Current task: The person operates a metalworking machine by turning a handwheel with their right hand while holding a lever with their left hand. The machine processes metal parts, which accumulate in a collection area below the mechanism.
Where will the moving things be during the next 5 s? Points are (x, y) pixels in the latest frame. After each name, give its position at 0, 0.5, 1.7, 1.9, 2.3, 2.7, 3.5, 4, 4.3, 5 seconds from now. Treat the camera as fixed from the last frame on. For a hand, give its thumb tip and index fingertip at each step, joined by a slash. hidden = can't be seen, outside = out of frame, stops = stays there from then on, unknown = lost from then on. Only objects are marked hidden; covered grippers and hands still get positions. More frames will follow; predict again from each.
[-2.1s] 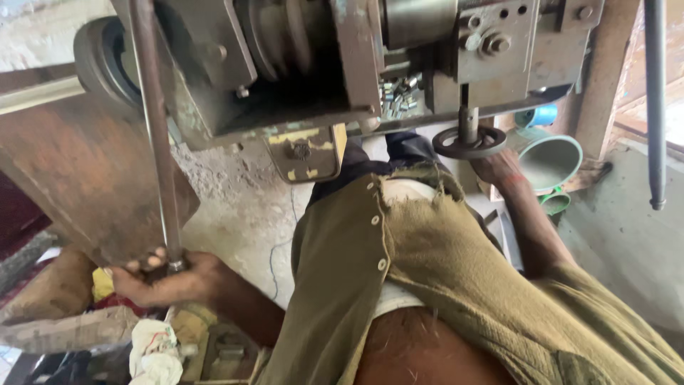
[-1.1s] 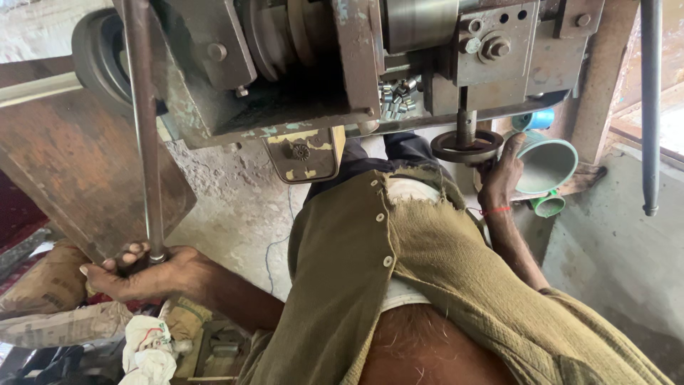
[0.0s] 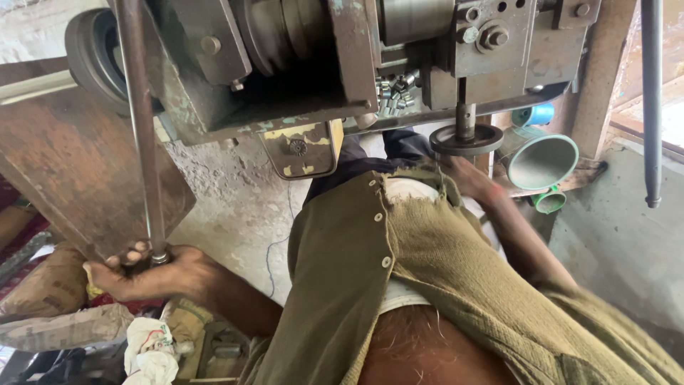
left hand: (84, 271)/(112, 264) (74, 270)/(105, 265) (78, 272)/(110, 267) (75, 271)/(108, 266) (95, 272)/(120, 267) (73, 269)/(104, 265) (77, 266)/(107, 262) (78, 268)/(109, 265) (81, 270)/(110, 264) (69, 269)/(99, 262)
right hand: (443, 157)/(444, 147) (464, 159)/(454, 147) (431, 157)/(431, 151) (478, 142)/(471, 142) (456, 145)/(443, 137) (479, 153)/(473, 141) (527, 128)/(486, 137) (447, 140)/(444, 146) (438, 157)/(428, 141) (446, 145)/(443, 138)

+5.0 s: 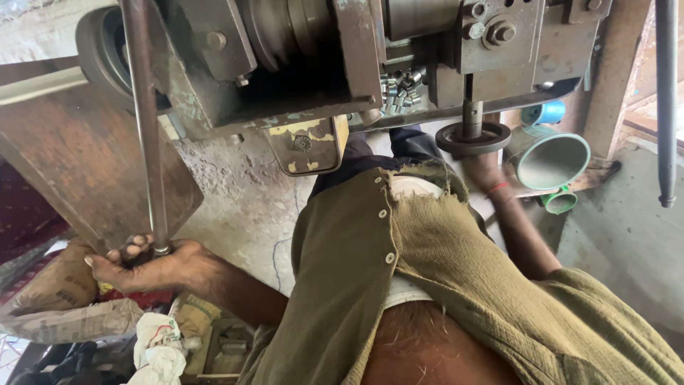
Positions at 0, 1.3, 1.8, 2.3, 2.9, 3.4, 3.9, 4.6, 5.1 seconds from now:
left hand: (86, 265)/(115, 259) (89, 264)/(117, 260) (93, 261)/(122, 260) (87, 262)/(116, 260) (93, 263)/(121, 259) (91, 262)/(117, 260) (104, 261)/(126, 258) (90, 262)/(121, 258) (93, 261)/(122, 258)
right hand: (456, 145)/(453, 139) (493, 143)/(486, 142) (464, 144)/(458, 143) (441, 157)/(442, 149) (540, 125)/(499, 141) (466, 142)/(463, 152) (477, 145)/(475, 143) (496, 137)/(473, 147) (541, 125)/(497, 140)

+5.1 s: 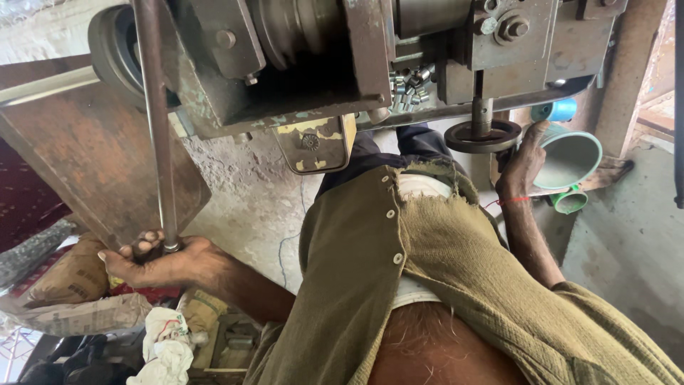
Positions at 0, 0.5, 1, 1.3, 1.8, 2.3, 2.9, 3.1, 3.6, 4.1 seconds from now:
right hand: (550, 125)/(505, 139) (450, 139)/(450, 139) (478, 139)/(473, 134) (462, 161)/(453, 150) (508, 135)/(483, 138) (545, 121)/(500, 136) (499, 160)/(488, 157) (455, 145)/(449, 136) (499, 151)/(488, 143) (534, 126)/(497, 124)

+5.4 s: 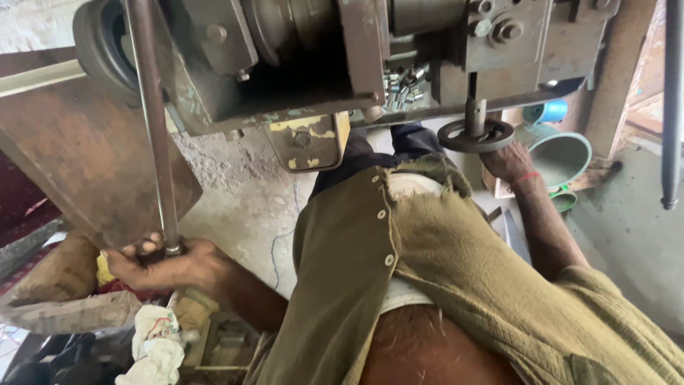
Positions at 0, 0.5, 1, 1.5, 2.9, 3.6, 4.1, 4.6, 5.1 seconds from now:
long steel lever: (156, 125) (146, 121) (143, 120) (147, 121) stops
left hand: (103, 259)/(128, 256) (84, 254)/(111, 252) (84, 258)/(116, 257) stops
right hand: (479, 144)/(469, 134) (456, 137)/(453, 140) (533, 121)/(489, 130) (462, 147)/(452, 150) (501, 137)/(477, 143) (475, 148)/(467, 161) (459, 153)/(445, 158) (475, 160)/(466, 148) (517, 132)/(485, 139)

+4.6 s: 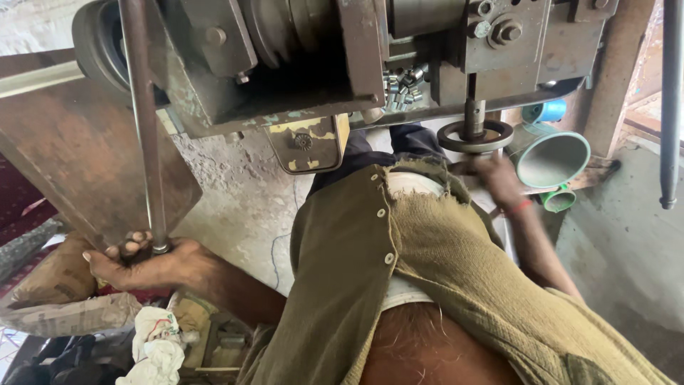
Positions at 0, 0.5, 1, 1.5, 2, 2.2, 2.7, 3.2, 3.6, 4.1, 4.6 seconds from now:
left hand: (82, 261)/(114, 257) (84, 260)/(116, 258) (85, 263)/(116, 259) (85, 261)/(115, 258) (85, 265)/(115, 261) (83, 261)/(114, 259) (84, 262)/(116, 261) (85, 263)/(116, 262) (84, 262)/(114, 260) (98, 262)/(123, 259) (82, 262)/(112, 259)
right hand: (474, 162)/(465, 149) (516, 135)/(484, 141) (539, 125)/(495, 142) (496, 152)/(488, 154) (453, 142)/(452, 139) (475, 160)/(470, 155) (523, 133)/(489, 129) (537, 128)/(494, 147) (489, 141)/(474, 147) (466, 141)/(458, 139) (453, 153)/(447, 151)

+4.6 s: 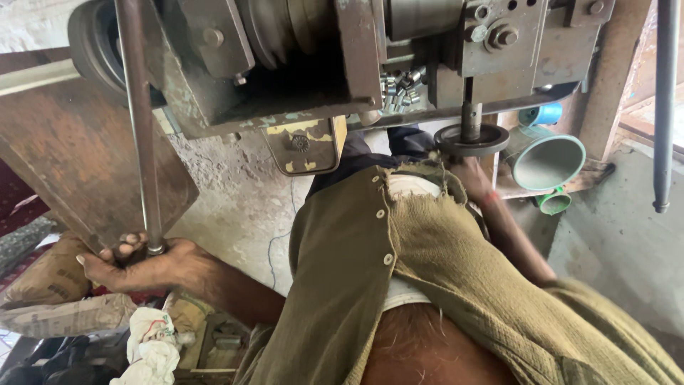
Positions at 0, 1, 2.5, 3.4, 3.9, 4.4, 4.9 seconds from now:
left hand: (77, 262)/(108, 259) (79, 261)/(108, 258) (83, 260)/(110, 259) (84, 260)/(109, 256) (95, 259)/(114, 255) (79, 261)/(109, 258) (80, 261)/(111, 258)
right hand: (450, 154)/(444, 152) (434, 145)/(435, 151) (524, 135)/(488, 131) (437, 150)/(436, 160) (457, 154)/(451, 146) (493, 150)/(483, 142) (527, 134)/(489, 131)

